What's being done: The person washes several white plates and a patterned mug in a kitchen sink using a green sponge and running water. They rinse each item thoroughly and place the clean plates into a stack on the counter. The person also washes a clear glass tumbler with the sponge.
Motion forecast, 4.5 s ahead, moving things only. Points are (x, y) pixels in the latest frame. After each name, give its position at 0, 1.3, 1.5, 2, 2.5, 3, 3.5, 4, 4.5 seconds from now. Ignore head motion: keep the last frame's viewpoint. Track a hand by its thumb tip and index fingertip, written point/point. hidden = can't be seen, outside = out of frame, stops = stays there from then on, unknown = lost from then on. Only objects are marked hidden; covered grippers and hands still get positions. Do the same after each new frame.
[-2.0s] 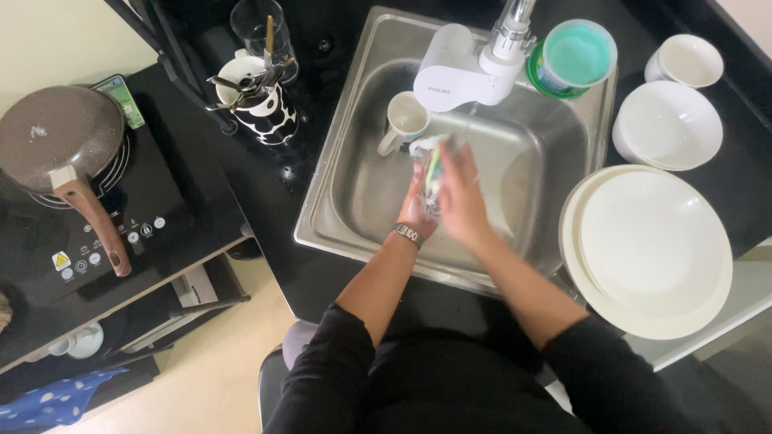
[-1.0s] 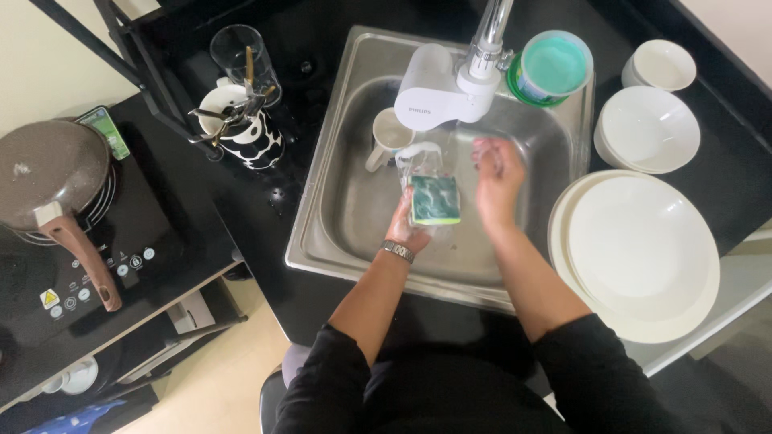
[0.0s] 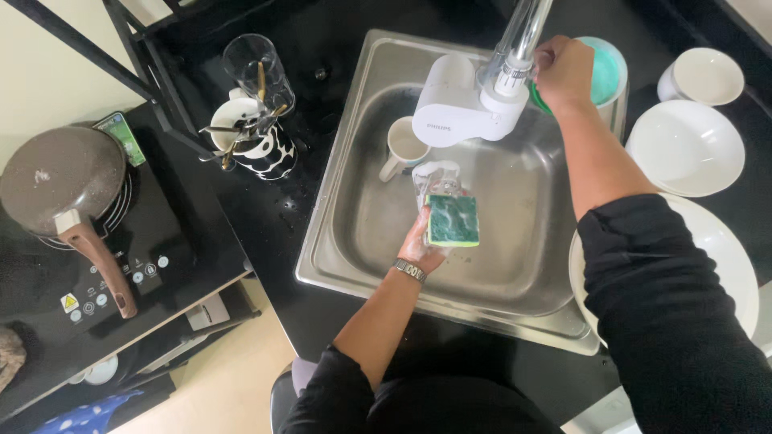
green and yellow sponge: (454, 221) (478, 188) (473, 190) (465, 193) (457, 196) (449, 199) (446, 201) (459, 211) (470, 219)
clear glass tumbler: (438, 195) (450, 217) (451, 221) (435, 208) (454, 232) (445, 223) (446, 229) (439, 215) (441, 218)
left hand: (432, 206)/(453, 187) (435, 195)/(471, 200) (431, 199)/(476, 205) (392, 247)/(413, 214) (452, 210)/(455, 201) (423, 195)/(470, 202) (426, 194)/(470, 204) (397, 218)/(393, 187) (470, 220)/(432, 187)
right hand: (546, 55)/(530, 62) (467, 177)/(466, 158) (466, 164)/(466, 171) (421, 235)/(415, 206) (436, 170)/(448, 164) (439, 191)/(451, 169) (436, 182)/(443, 168) (430, 200)/(437, 179) (463, 200)/(461, 200)

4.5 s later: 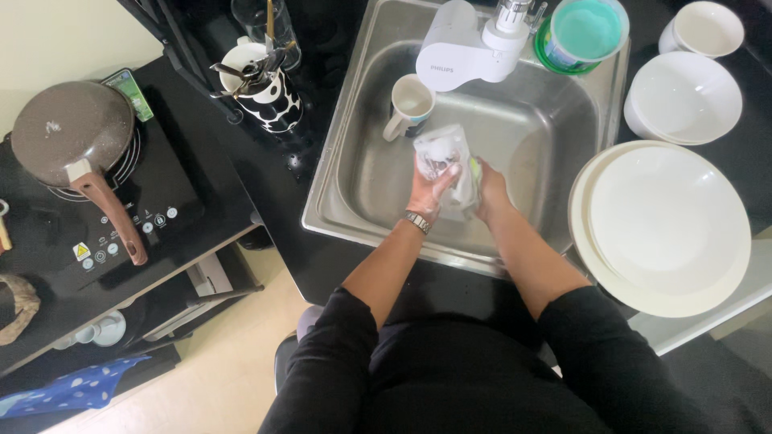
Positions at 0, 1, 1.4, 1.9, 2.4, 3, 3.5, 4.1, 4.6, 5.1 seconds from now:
green and yellow sponge: (474, 172) (457, 165) (464, 174) (464, 158) (437, 184) (443, 180) (432, 184) (433, 183) (429, 184) (439, 177)
clear glass tumbler: (446, 166) (454, 163) (474, 170) (464, 161) (447, 185) (447, 184) (447, 184) (449, 184) (446, 184) (452, 178)
left hand: (475, 164)/(437, 138) (478, 193)/(444, 133) (479, 205)/(473, 148) (453, 183)/(434, 130) (437, 155)/(429, 137) (443, 155)/(433, 137) (434, 154)/(415, 150) (440, 157)/(419, 143) (440, 164)/(433, 144) (445, 175)/(444, 146)
right hand: (468, 151)/(465, 155) (453, 170)/(465, 150) (460, 196)/(475, 191) (458, 182)/(465, 167) (439, 203)/(438, 199) (435, 197)/(438, 187) (425, 215)/(432, 193) (435, 219)/(440, 193) (435, 225)/(436, 198) (433, 208)/(441, 185)

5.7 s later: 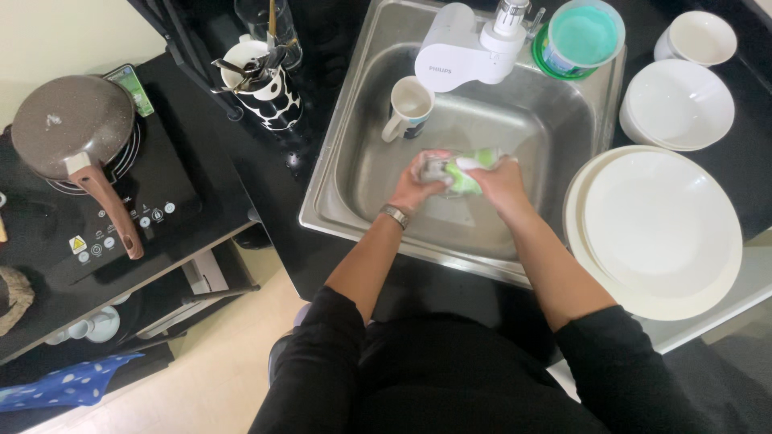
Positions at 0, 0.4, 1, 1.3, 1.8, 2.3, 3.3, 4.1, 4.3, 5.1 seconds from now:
green and yellow sponge: (467, 171) (446, 170) (446, 142) (439, 149) (468, 146) (482, 165) (461, 169) (448, 122) (448, 124) (455, 192)
clear glass tumbler: (456, 170) (458, 162) (444, 162) (442, 165) (442, 177) (445, 172) (473, 138) (471, 100) (468, 98) (455, 106)
left hand: (469, 177)/(448, 145) (458, 195)/(440, 148) (458, 195)/(426, 145) (463, 195)/(429, 145) (450, 184)/(469, 174) (467, 194)/(448, 153) (441, 189)/(412, 137) (448, 195)/(439, 158) (447, 192)/(440, 161) (392, 120)/(386, 101)
right hand: (456, 173)/(477, 167) (450, 152)/(462, 152) (451, 164)/(463, 148) (448, 172)/(456, 148) (476, 150)/(479, 131) (485, 165)/(484, 151) (471, 157)/(467, 160) (465, 108)/(459, 123) (463, 98)/(464, 114) (466, 173)/(455, 179)

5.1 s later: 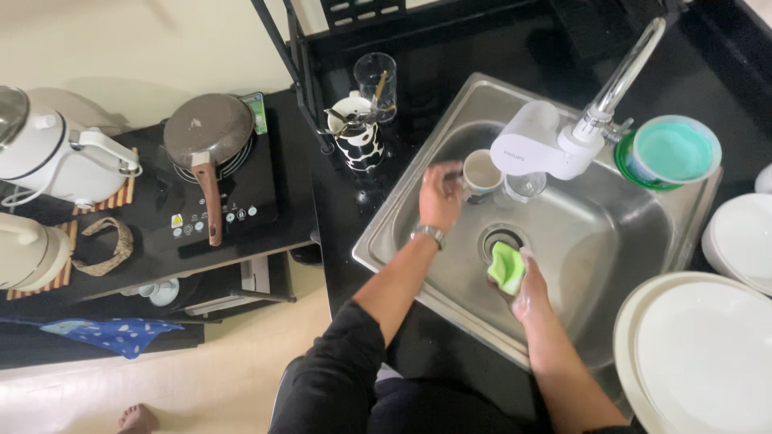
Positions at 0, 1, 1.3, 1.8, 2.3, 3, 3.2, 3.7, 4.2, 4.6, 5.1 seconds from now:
green and yellow sponge: (505, 266) (496, 267) (494, 266) (498, 267) (510, 264) (476, 258) (497, 221) (472, 234) (465, 266) (504, 239) (518, 227)
clear glass tumbler: (376, 86) (368, 78) (403, 71) (458, 118) (514, 265) (491, 242) (489, 255) (489, 248) (494, 244) (485, 249) (493, 247)
left hand: (460, 186)/(459, 169) (396, 97)/(390, 76) (422, 89)/(424, 75) (468, 137)/(468, 133) (500, 252)/(502, 247) (478, 213)/(467, 230) (486, 224)/(497, 226) (482, 217)/(525, 248) (483, 214)/(492, 229) (481, 214)/(495, 220) (489, 219)/(494, 231)
right hand: (521, 251)/(508, 254) (513, 255)/(487, 260) (510, 255)/(486, 259) (509, 255)/(498, 258) (541, 257)/(507, 255) (482, 262)/(481, 241) (495, 230)/(497, 207) (474, 253)/(476, 227) (465, 291)/(465, 265) (503, 256)/(514, 226) (512, 238)/(532, 218)

